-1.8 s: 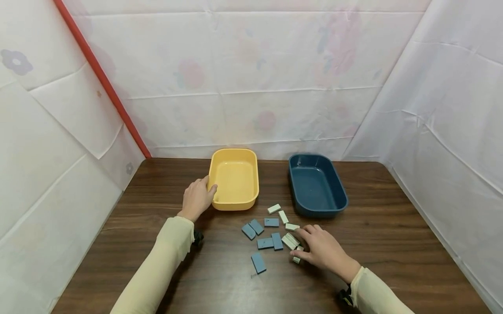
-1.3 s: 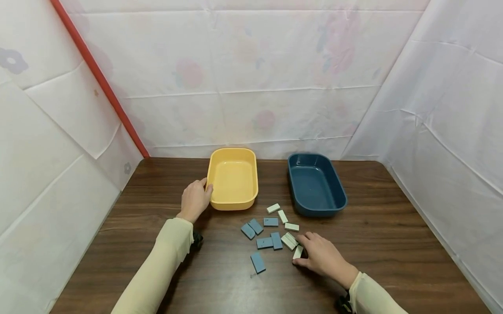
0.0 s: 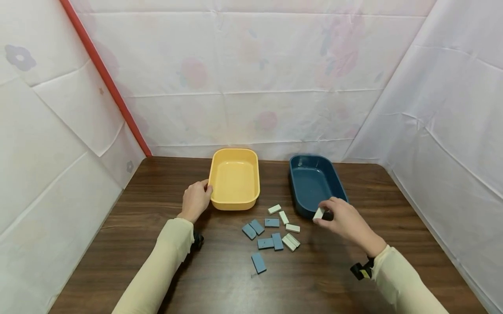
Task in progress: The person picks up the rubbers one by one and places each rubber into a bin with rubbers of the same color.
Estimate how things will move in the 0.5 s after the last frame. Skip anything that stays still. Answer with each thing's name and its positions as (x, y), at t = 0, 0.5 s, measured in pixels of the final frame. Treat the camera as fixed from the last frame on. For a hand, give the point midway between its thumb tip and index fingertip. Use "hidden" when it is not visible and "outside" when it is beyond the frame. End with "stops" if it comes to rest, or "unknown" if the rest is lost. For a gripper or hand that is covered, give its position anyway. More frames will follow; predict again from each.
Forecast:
small white rubber: (318, 215) (322, 196)
right hand: (311, 216) (314, 196)

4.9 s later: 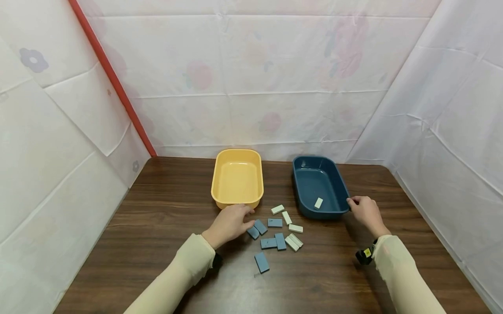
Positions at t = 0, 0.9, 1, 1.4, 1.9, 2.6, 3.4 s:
blue-grey rubber: (253, 232) (253, 231) (253, 230) (252, 226) (250, 204) (236, 188) (238, 193)
left hand: (248, 219) (247, 236) (247, 236) (246, 230) (246, 206) (230, 190) (231, 199)

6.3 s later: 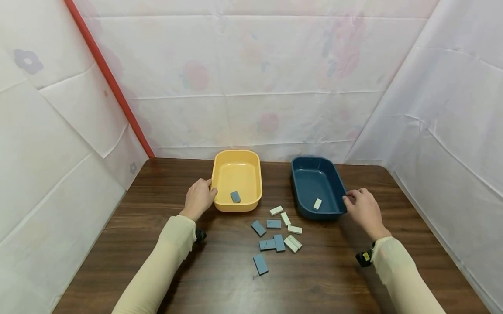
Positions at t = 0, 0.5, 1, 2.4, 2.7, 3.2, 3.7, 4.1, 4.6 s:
small white rubber: (295, 229) (295, 229) (295, 229) (294, 230) (294, 230) (302, 215) (319, 198) (326, 196) (327, 196)
right hand: (341, 198) (323, 201) (304, 213) (290, 234) (290, 235) (299, 219) (316, 202) (324, 202) (325, 200)

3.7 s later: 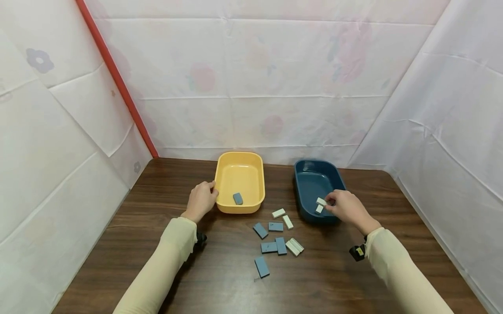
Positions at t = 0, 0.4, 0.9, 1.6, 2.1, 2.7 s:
small white rubber: (321, 201) (329, 199) (330, 199) (328, 204) stops
right hand: (319, 205) (326, 205) (327, 204) (326, 207) (319, 205) (323, 193)

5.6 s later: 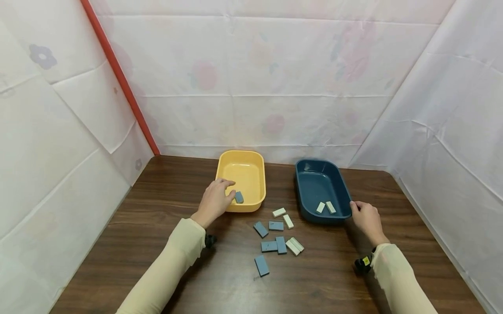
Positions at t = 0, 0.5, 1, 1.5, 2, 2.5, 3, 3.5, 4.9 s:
blue-grey rubber: (261, 229) (261, 229) (261, 229) (263, 230) (263, 229) (263, 230) (263, 230) (263, 230) (261, 214)
left hand: (228, 188) (247, 204) (257, 221) (256, 233) (256, 234) (257, 234) (257, 234) (257, 234) (257, 216)

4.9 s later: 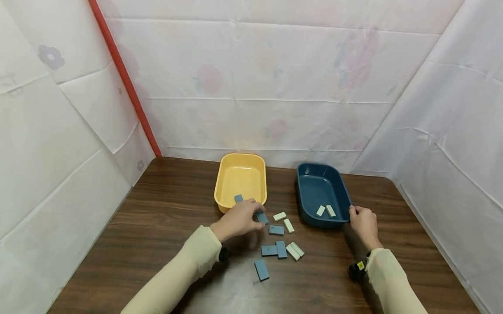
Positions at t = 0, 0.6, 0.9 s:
blue-grey rubber: (262, 217) (237, 194) (233, 196)
left hand: (258, 219) (234, 197) (229, 199)

